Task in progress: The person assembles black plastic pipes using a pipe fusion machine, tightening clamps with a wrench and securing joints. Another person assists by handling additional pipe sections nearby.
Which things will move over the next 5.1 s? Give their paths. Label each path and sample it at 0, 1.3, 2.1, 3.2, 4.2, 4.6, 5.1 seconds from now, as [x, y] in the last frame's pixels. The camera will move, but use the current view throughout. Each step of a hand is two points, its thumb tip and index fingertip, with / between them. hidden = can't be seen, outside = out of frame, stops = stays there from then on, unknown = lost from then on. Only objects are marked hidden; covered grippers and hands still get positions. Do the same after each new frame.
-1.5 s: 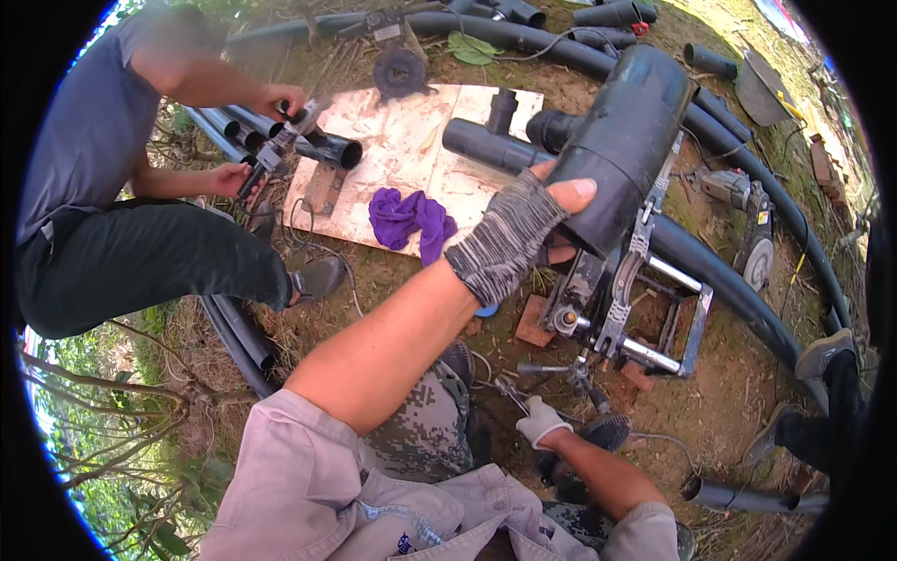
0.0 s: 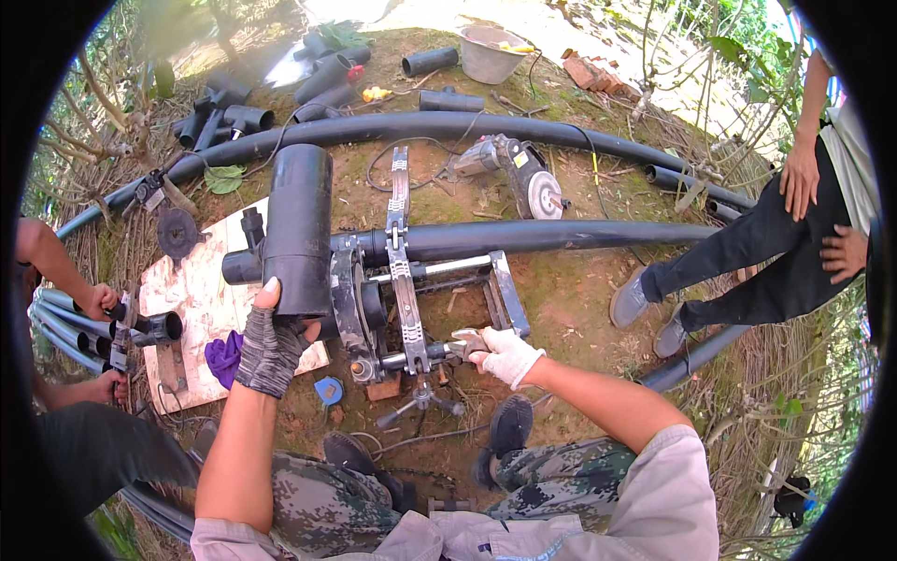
black plastic tee fitting: [297, 231] [326, 235] [326, 199] [347, 202] [364, 170] [258, 116] [329, 189]
silver adjustable wrench: [465, 348] [473, 393] [473, 402] [459, 407] [442, 388] [432, 377] [447, 378]
left hand: [273, 278]/[300, 279] [338, 209]/[325, 203] [330, 230]/[301, 217] [361, 226]/[318, 201] [369, 210]/[333, 206] [262, 128]/[256, 157] [321, 224]/[315, 228]
right hand: [469, 359]/[478, 349] [474, 393]/[476, 381] [480, 399]/[461, 389] [469, 404]/[470, 395] [479, 401]/[470, 385] [414, 387]/[415, 376] [433, 400]/[429, 391]

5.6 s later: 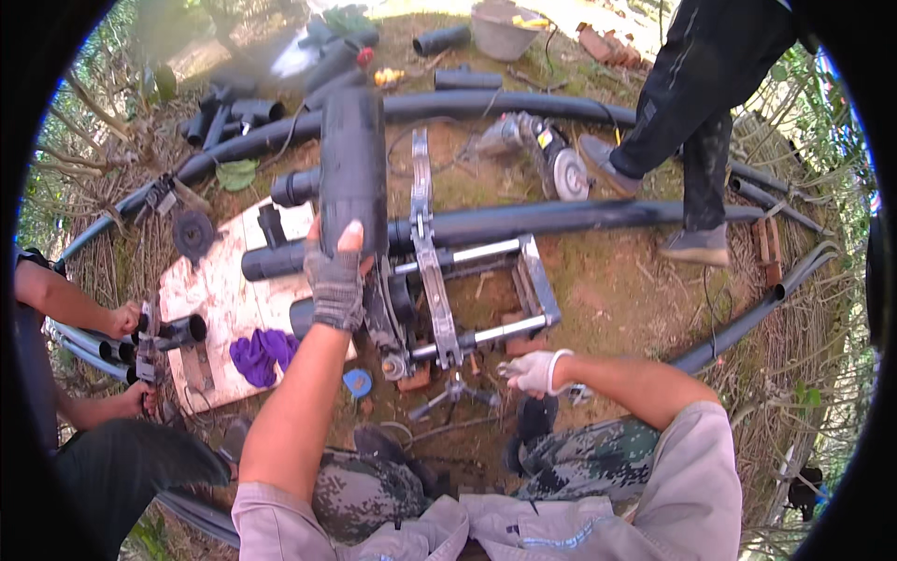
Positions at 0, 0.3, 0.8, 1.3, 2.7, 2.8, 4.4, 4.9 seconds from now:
black plastic tee fitting: [352, 171] [360, 177] [357, 178] [355, 187] [334, 190] [336, 191] [348, 165] [343, 163]
three-spoke metal crank handle: [455, 388] [455, 388] [455, 388] [455, 388] [435, 397] [436, 398] [432, 412] [454, 401]
right hand: [507, 387]/[515, 387] [488, 366]/[491, 371] [462, 374]/[475, 380] [467, 375]/[487, 380] [452, 438]/[450, 429] [459, 435]/[456, 428] [417, 427]/[405, 403] [428, 424]/[432, 422]

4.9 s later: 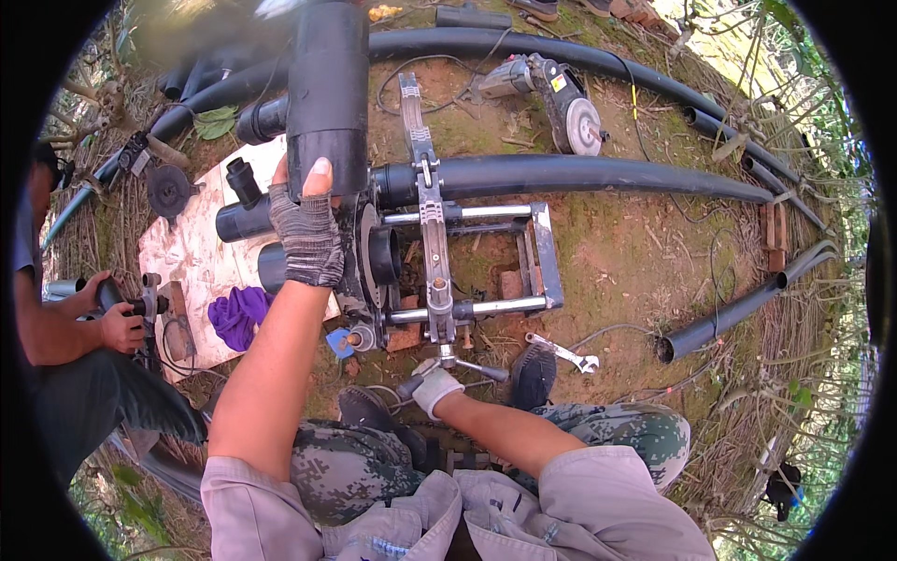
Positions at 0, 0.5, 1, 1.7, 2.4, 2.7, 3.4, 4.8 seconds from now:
black plastic tee fitting: [328, 98] [368, 100] [536, 201] [500, 223] [505, 242] [499, 238] [502, 261] [495, 247]
hinged metal clamp jaw: [415, 119] [415, 119] [415, 119] [415, 119] [415, 119] [415, 119] [426, 113] [486, 204]
three-spoke metal crank handle: [447, 363] [470, 361] stops
left hand: [315, 163]/[294, 152] [342, 161]/[322, 144] [470, 274]/[462, 183] [461, 271]/[407, 217] [449, 211]/[446, 218] [426, 178]/[413, 178] [438, 117]/[415, 127] [458, 188]/[477, 151]
right hand: [420, 387]/[423, 384] [456, 440]/[446, 414] [662, 128]/[607, 144] [571, 205]/[552, 202] [557, 231]/[563, 207] [548, 229]/[552, 203] [552, 258]/[556, 206] [542, 253]/[552, 203]

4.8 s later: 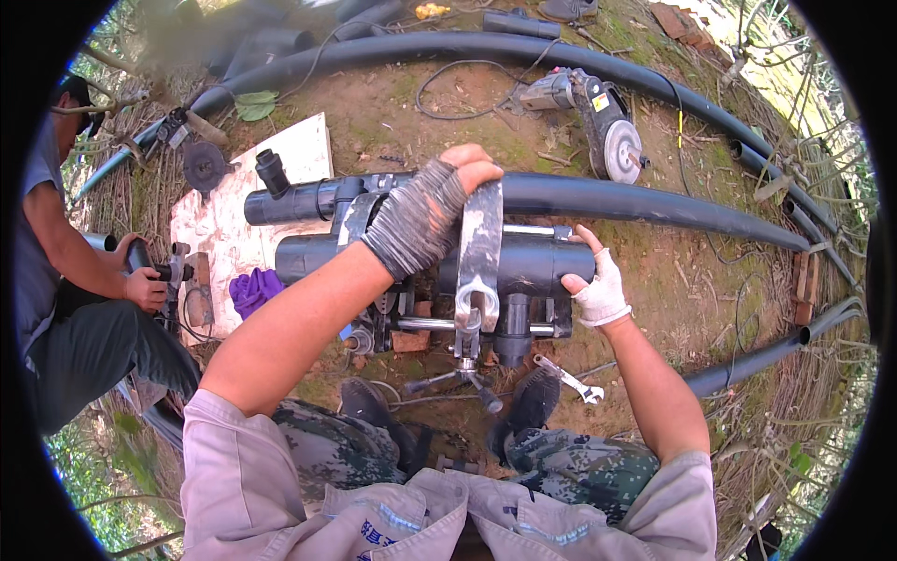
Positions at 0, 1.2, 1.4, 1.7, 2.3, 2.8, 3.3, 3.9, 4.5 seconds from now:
black plastic tee fitting: [519, 265] [534, 251] [536, 250] [524, 255] [518, 257] [525, 261] [530, 259] [523, 270] [523, 270]
hinged metal clamp jaw: [481, 245] [454, 247] [457, 247] [462, 261] [467, 270] [471, 271] [475, 268] stops
clamp swing bolt with nut: [469, 337] hidden hidden [480, 363] hidden hidden hidden [476, 362] [483, 339]
left hand: [477, 208]/[499, 173] [500, 310]/[448, 242] [503, 306]/[450, 233] [484, 329]/[450, 269] [470, 360]/[450, 292] [475, 339]/[456, 295] [476, 329]/[483, 336] [469, 324]/[475, 332] [475, 324]/[480, 322]
right hand: [561, 283]/[581, 231] [569, 267]/[582, 222] [573, 261]/[582, 223] [566, 255]/[574, 226] [566, 244]/[568, 230] [572, 244]/[572, 236] [583, 234]/[576, 236] [487, 407]/[513, 380] [468, 390]/[477, 375]

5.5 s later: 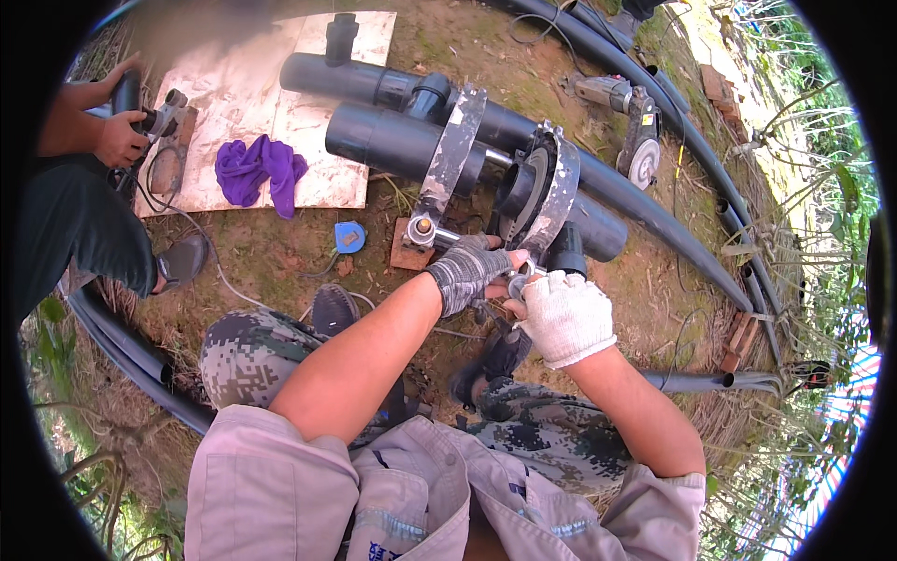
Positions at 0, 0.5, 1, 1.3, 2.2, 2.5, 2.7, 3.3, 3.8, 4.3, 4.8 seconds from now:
black plastic tee fitting: [577, 217] [577, 217] [577, 217] [577, 217] [577, 217] [572, 215] [561, 214] [577, 208] [581, 215] [539, 200] [539, 199]
hinged metal clamp jaw: [555, 196] [564, 198] [582, 194] [590, 192] [645, 217] stops
clamp swing bolt with nut: [519, 285] [522, 271] [516, 271] [518, 264] [509, 262] [505, 261] [505, 261] [505, 261] [505, 261] hidden hidden
left hand: [525, 253]/[505, 250] [516, 246]/[508, 251] [507, 246]/[506, 248] [503, 242]/[502, 248] [479, 221]/[473, 212] [490, 160]/[483, 159] [490, 149]/[490, 153] [499, 158]/[514, 163] [507, 154]/[530, 166] [469, 146]/[478, 152] [467, 145]/[474, 146]
right hand: [524, 303]/[540, 294] [527, 290]/[533, 268] [522, 280]/[540, 273] [515, 284]/[530, 268] [508, 272]/[517, 251] [627, 200]/[635, 200] [614, 198]/[598, 198] [554, 207]/[561, 179] [534, 217]/[537, 205] [507, 259]/[515, 248] [502, 265]/[508, 260]

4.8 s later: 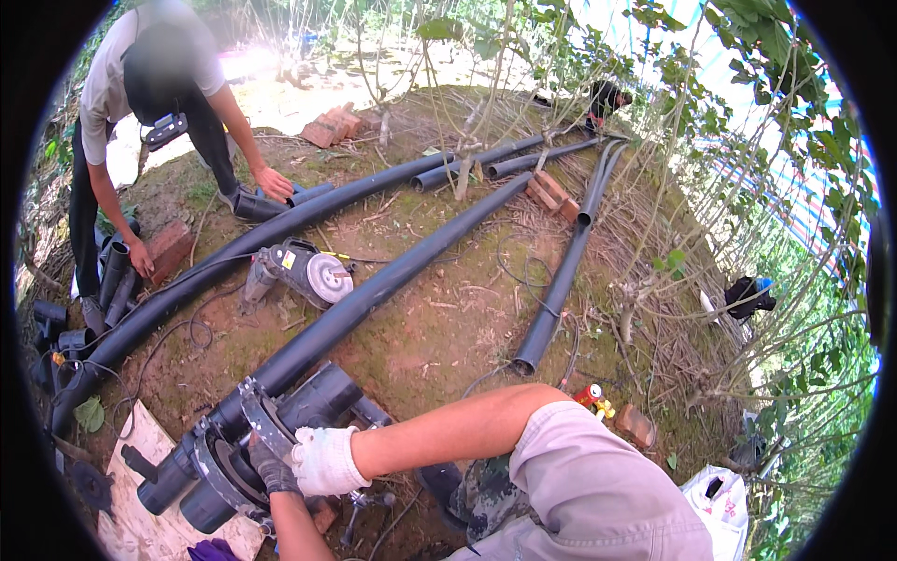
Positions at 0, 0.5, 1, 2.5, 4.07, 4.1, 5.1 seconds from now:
silver adjustable wrench: hidden hidden hidden hidden [430, 450] [434, 450] [451, 393]
left hand: [253, 431]/[257, 424] [253, 428]/[261, 421] [256, 428]/[264, 422] [248, 433]/[257, 427] [279, 457]/[261, 443] [282, 457]/[263, 442] [270, 446]/[261, 438]
right hand: [324, 486]/[322, 480] [332, 488]/[328, 481] [329, 496]/[323, 481] [322, 495]/[320, 487] [457, 446]/[453, 442] [458, 447]/[455, 442] [455, 387]/[448, 380]

